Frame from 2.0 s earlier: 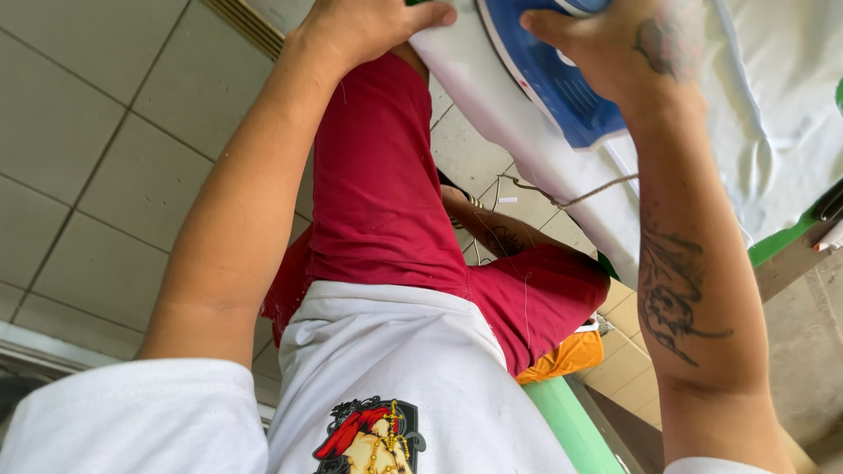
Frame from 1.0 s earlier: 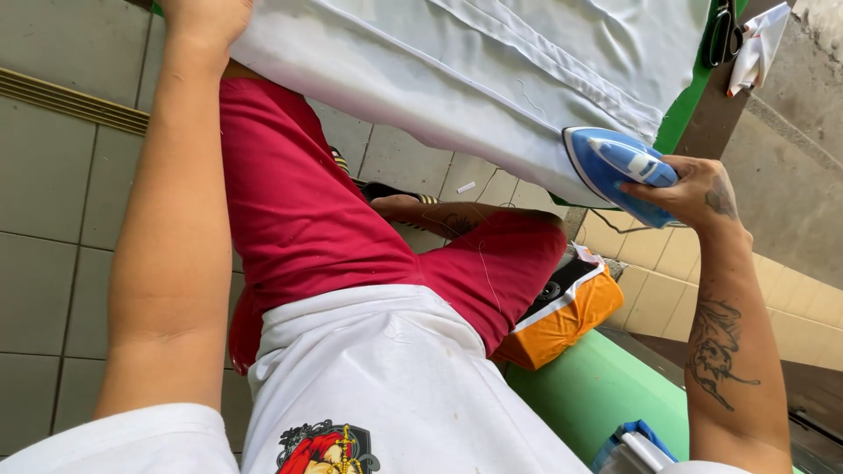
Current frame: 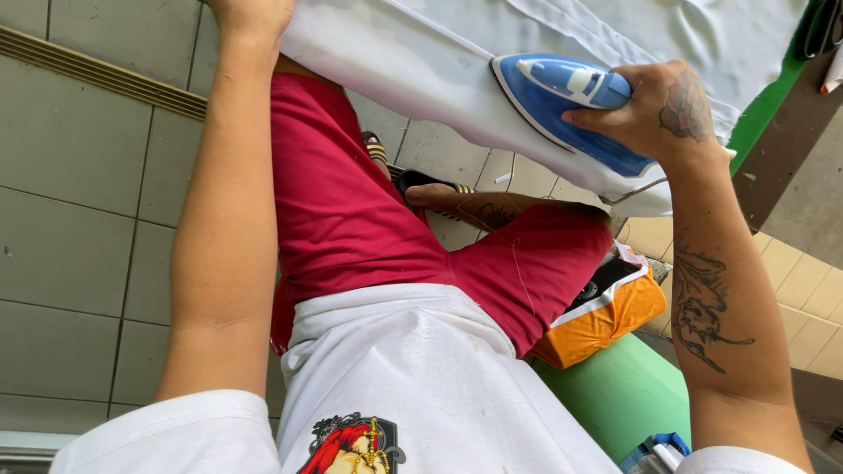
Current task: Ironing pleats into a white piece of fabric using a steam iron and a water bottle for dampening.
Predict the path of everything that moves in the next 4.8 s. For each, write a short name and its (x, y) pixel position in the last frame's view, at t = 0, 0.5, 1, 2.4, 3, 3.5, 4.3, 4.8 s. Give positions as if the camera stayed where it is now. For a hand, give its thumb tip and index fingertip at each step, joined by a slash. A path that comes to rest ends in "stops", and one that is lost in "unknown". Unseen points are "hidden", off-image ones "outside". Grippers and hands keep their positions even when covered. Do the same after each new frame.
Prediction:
blue and white steam iron: (572, 105) (520, 76) (490, 54) outside (841, 135) (841, 182) (788, 168) (788, 168)
white pleated fabric piece: (540, 37) (608, 16) (608, 16) (608, 16) (608, 16) (608, 16) (569, 10) (565, 28)
left hand: (339, 84)/(307, 74) (348, 12)/(310, 10) outside outside (279, 24)/(270, 12) (282, 25)/(254, 15) (295, 40)/(268, 26) (285, 40)/(279, 32)
right hand: (571, 119)/(601, 111) (516, 84)/(554, 78) (481, 58)/(527, 53) outside (834, 142)/outside (800, 171)/(813, 182) (612, 195)/(593, 194) (624, 220)/(616, 232)

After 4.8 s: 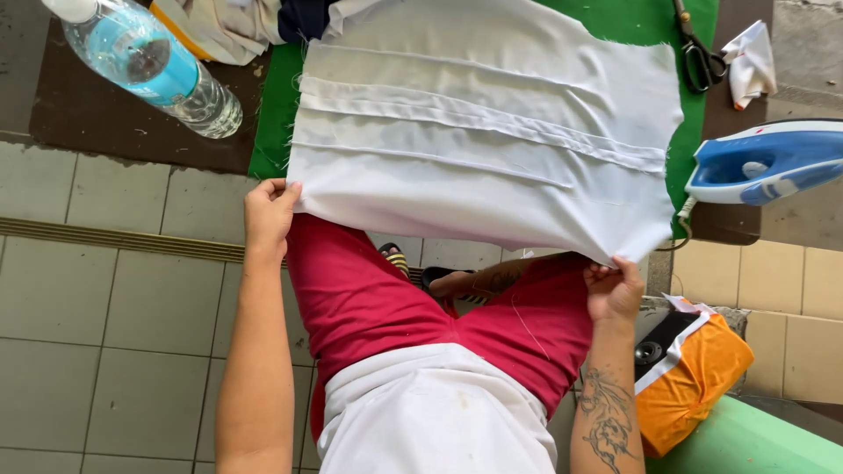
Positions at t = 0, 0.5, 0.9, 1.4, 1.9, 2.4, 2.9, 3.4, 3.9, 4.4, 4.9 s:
white pleated fabric piece: (481, 125) (477, 159) (477, 146) (478, 121) (485, 115) (477, 117) stops
clear water bottle with blue label: (158, 68) (158, 68) (158, 68) (158, 68) (158, 68) (158, 68) (181, 70) (412, 151) (325, 155) (342, 163) (345, 157)
left hand: (298, 184)/(295, 181) (286, 221)/(285, 217) (290, 157)/(279, 141) (342, 118)/(335, 71) (374, 124)/(382, 59) (370, 130)/(358, 79) (224, 78)/(161, 54) (376, 168)/(384, 144) (308, 116)/(306, 73) (304, 117)/(302, 72) (301, 112)/(313, 79)
right hand: (616, 254)/(614, 267) (612, 310)/(617, 316) (632, 250)/(631, 251) (560, 168)/(582, 121) (547, 158)/(563, 101) (548, 169)/(579, 105) (476, 239)/(487, 205) (390, 210)/(415, 137) (324, 157)/(317, 178) (345, 153)/(330, 165) (347, 147)/(330, 164)

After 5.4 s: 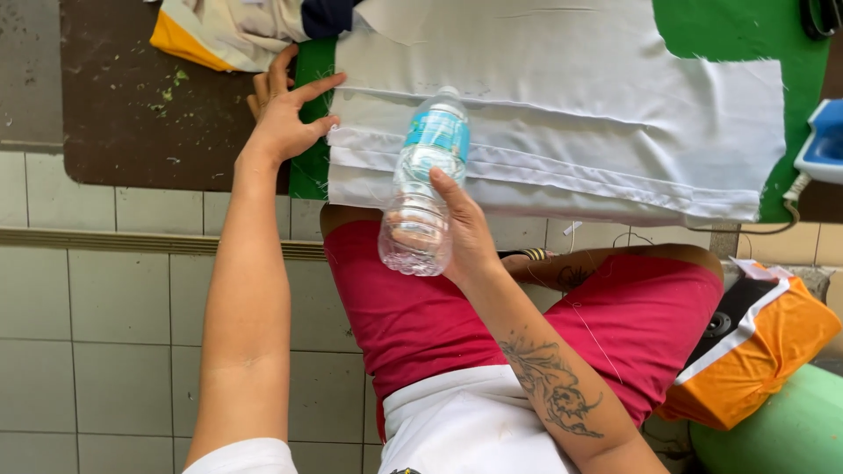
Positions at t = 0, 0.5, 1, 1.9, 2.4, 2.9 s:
clear water bottle with blue label: (428, 180) (548, 182) (610, 185) (676, 195) (465, 175) (391, 170)
left hand: (336, 120)/(346, 82) (334, 123)/(343, 84) (339, 123)/(347, 82) (345, 105)/(343, 79) stops
right hand: (438, 173)/(419, 175) (560, 174)/(530, 173) (637, 170)/(599, 168) (681, 195)/(638, 208) (469, 175)/(454, 183) (390, 167)/(378, 181)

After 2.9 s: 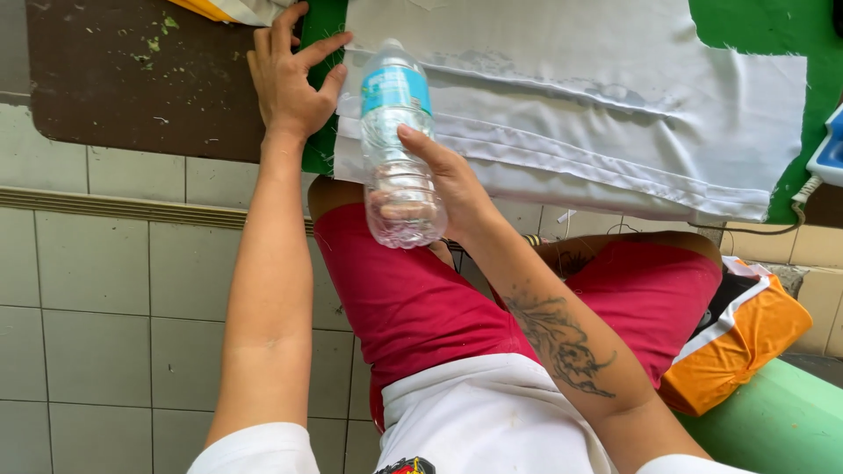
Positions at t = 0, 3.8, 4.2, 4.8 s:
clear water bottle with blue label: (399, 142) (732, 172) (478, 91) (392, 70)
right hand: (403, 138)/(385, 153) (763, 177)/(756, 127) (512, 112)/(496, 75) (422, 121)/(412, 64)

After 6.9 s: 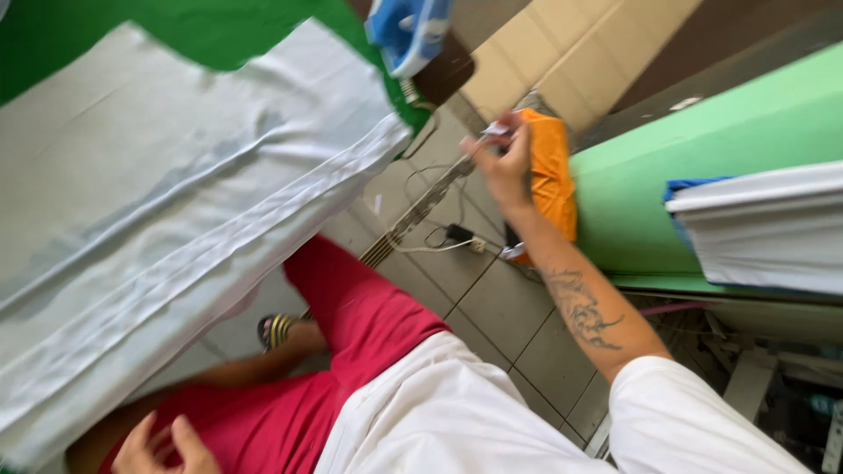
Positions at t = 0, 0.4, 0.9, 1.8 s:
blue and white steam iron: (408, 29) (408, 29) (398, 3) (290, 101)
left hand: (177, 424)/(144, 416) (167, 347)/(174, 354) (298, 145)/(267, 113) (305, 169)/(259, 109)
right hand: (469, 148)/(503, 120) (411, 82)/(441, 56) (411, 35)/(430, 20) (343, 107)/(339, 78)

